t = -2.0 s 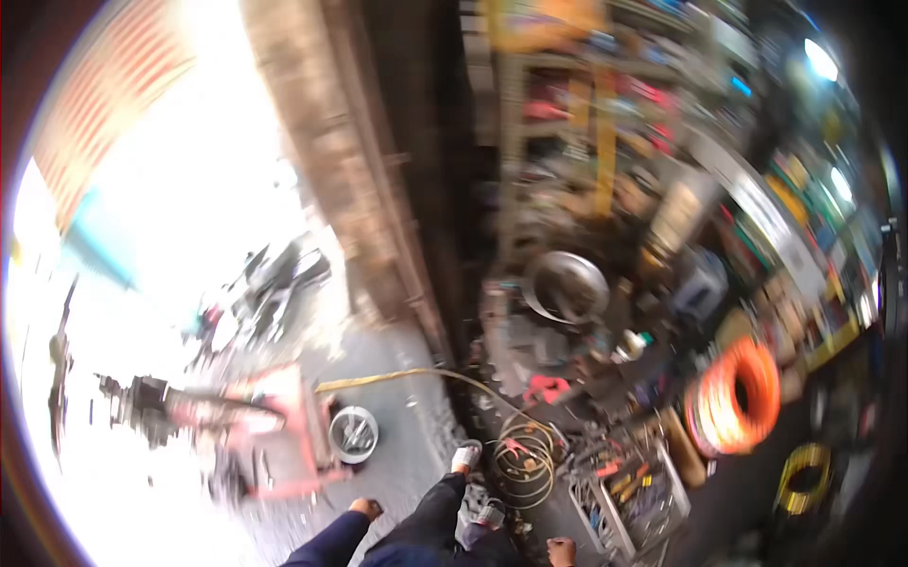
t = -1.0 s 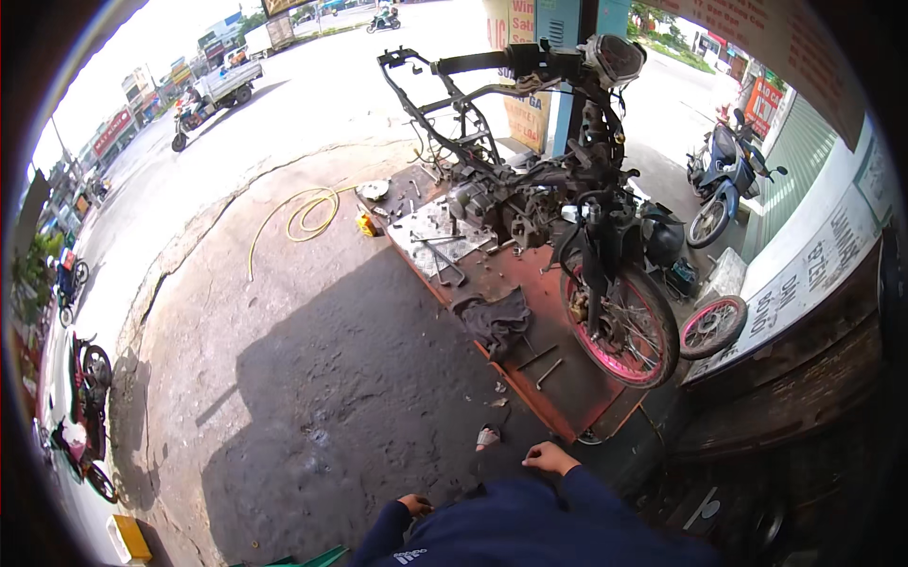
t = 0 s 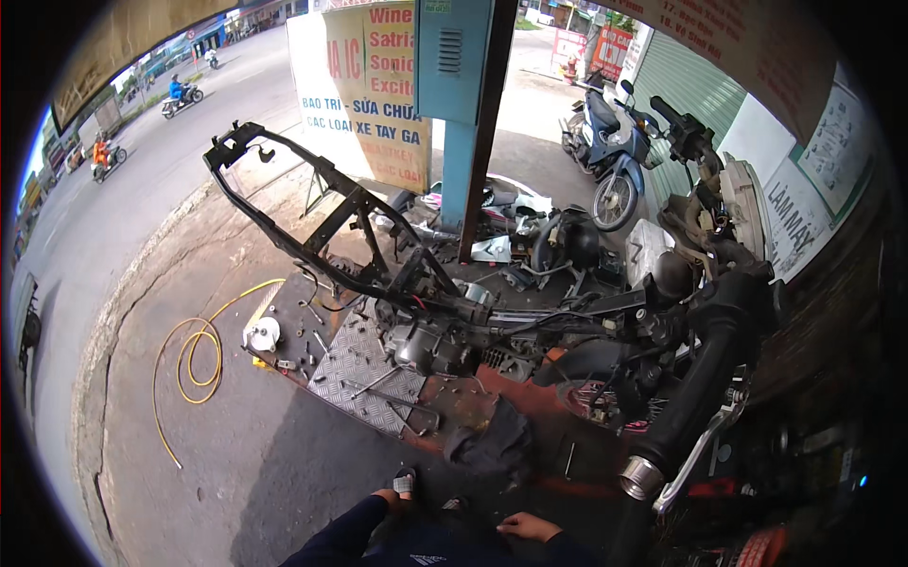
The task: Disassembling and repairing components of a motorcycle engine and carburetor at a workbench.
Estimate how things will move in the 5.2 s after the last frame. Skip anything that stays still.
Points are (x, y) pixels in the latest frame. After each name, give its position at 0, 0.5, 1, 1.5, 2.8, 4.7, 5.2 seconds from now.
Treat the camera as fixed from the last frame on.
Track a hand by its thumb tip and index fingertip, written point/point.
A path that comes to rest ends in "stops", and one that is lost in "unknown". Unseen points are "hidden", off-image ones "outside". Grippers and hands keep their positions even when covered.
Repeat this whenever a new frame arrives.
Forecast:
dark grey rag: (491, 441) (491, 441) (501, 452) (517, 482) (577, 463) (563, 470) (563, 470)
silver L-shaped hex key: (570, 461) (570, 461) (570, 461) (570, 461) (511, 427) hidden (528, 336)
left hand: (403, 505)/(397, 503) (398, 510)/(395, 510) (481, 456)/(485, 444) (523, 492)/(528, 490) (485, 428)/(488, 426) (513, 336)/(516, 322) (515, 338)/(519, 323)
right hand: (497, 529)/(500, 530) (506, 531)/(508, 533) (534, 470)/(534, 462) (527, 482)/(532, 470) (565, 475)/(586, 468) (506, 360)/(499, 361) (511, 367)/(503, 369)

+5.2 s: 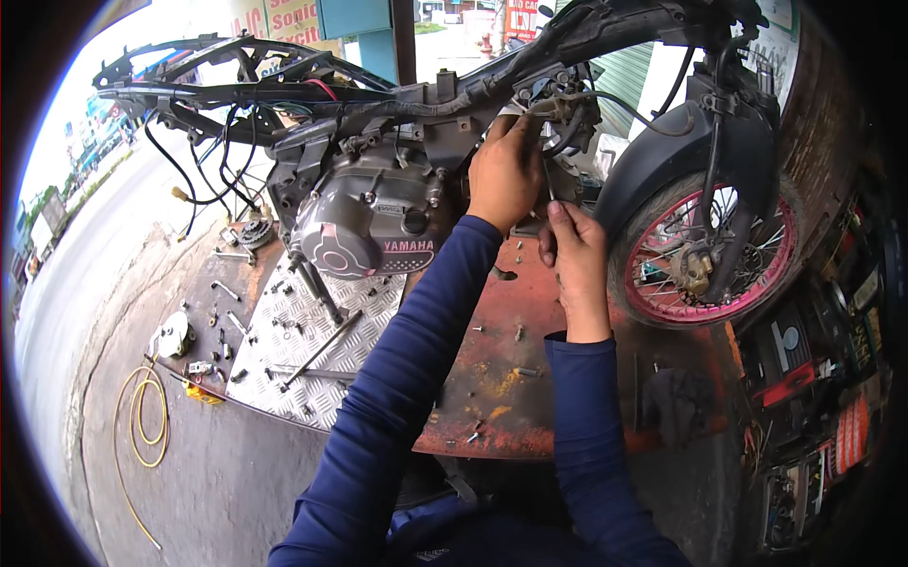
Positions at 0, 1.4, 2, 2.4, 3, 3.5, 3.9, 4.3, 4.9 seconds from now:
silver L-shaped hex key: (548, 184) (565, 109) (476, 130) (470, 139) (464, 130) (464, 135) (456, 127) (461, 121) (469, 118)
left hand: (535, 147)/(532, 115) (532, 129)/(526, 117) (454, 141)/(452, 129) (438, 152)/(438, 141) (438, 141)/(438, 134) (442, 138)/(430, 137) (441, 147)/(425, 128) (447, 125)/(438, 116) (446, 118)/(438, 151)
right hand: (549, 202)/(534, 216) (563, 101)/(559, 99) (519, 113)/(507, 122) (506, 119)/(497, 130) (499, 111)/(492, 119) (503, 112)/(499, 117) (500, 111)/(497, 112) (500, 107)/(494, 110) (507, 101)/(502, 109)

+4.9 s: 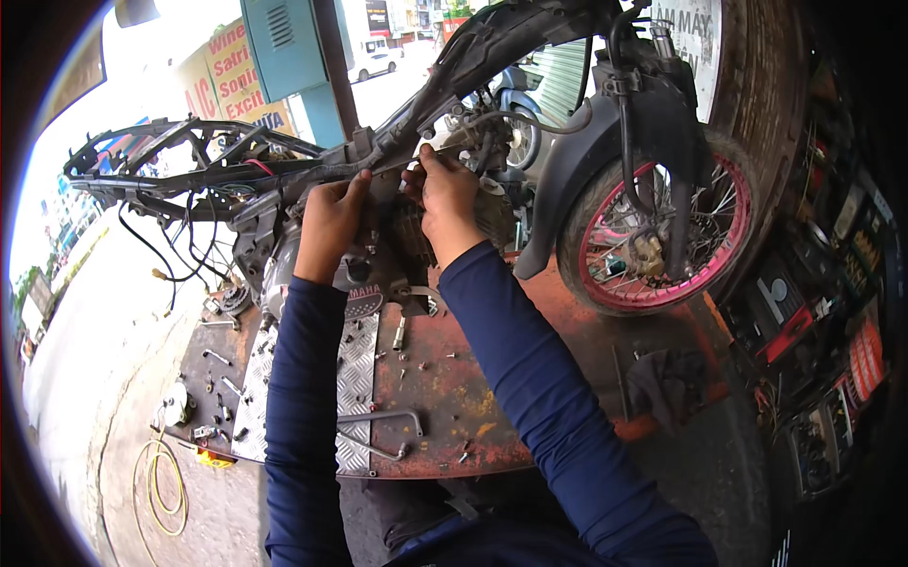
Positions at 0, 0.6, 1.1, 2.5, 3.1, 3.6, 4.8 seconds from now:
silver L-shaped hex key: (394, 167) (395, 172) (386, 169) (396, 171) (392, 186) (471, 323) (515, 398)
left hand: (368, 175)/(368, 206) (368, 192)/(355, 181) (365, 183)/(355, 189) (364, 183)/(355, 197) (375, 191)/(356, 196) (444, 188)/(443, 178) (453, 159)/(458, 148)
right hand: (421, 145)/(420, 152) (425, 145)/(419, 156) (421, 147)/(415, 155) (424, 147)/(423, 150) (423, 152)/(422, 152) (461, 307)/(464, 311) (491, 155)/(491, 146)

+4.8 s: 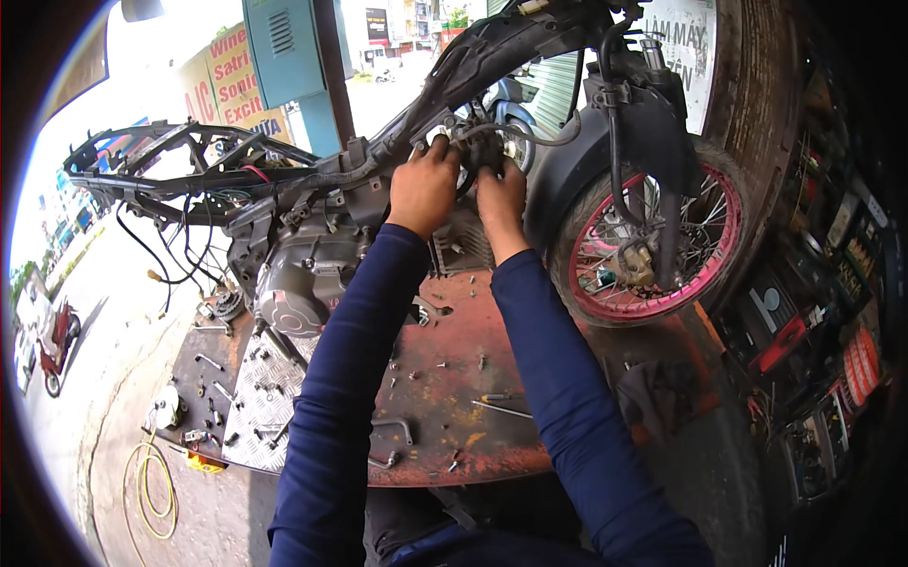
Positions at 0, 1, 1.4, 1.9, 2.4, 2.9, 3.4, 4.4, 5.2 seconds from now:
right hand: (484, 168)/(485, 159) (477, 170)/(484, 160) (473, 172)/(483, 161) (476, 168)/(484, 161) (472, 172)/(485, 165) (472, 173)/(486, 163) (474, 174)/(486, 165) (475, 175)/(488, 165) (466, 166)/(489, 167)

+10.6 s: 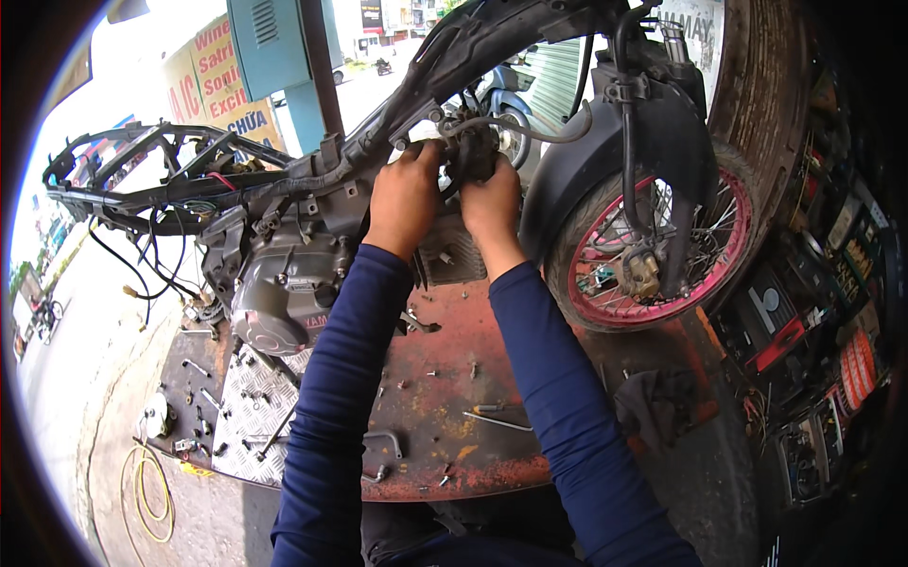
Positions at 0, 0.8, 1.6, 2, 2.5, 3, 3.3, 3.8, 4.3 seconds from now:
carburetor with hoses: (474, 147) (493, 147) (484, 152) (480, 155) (474, 155) (470, 165) (477, 149) (477, 149) hidden
small metal bolt: hidden hidden (470, 377) (470, 394) (467, 393) (481, 388) (492, 384) hidden hidden
left hand: (427, 169)/(437, 153) (418, 180)/(417, 172) (463, 375)/(462, 371) (472, 396)/(467, 389) (473, 395)/(472, 383) (481, 386)/(473, 405) (496, 509)/(483, 509) outside (668, 531)/(649, 529)
right hand: (460, 161)/(475, 157) (470, 163)/(491, 152) (456, 172)/(482, 160) (460, 167)/(479, 161) (455, 170)/(480, 155) (465, 214)/(505, 171) (543, 446)/(547, 444) unknown

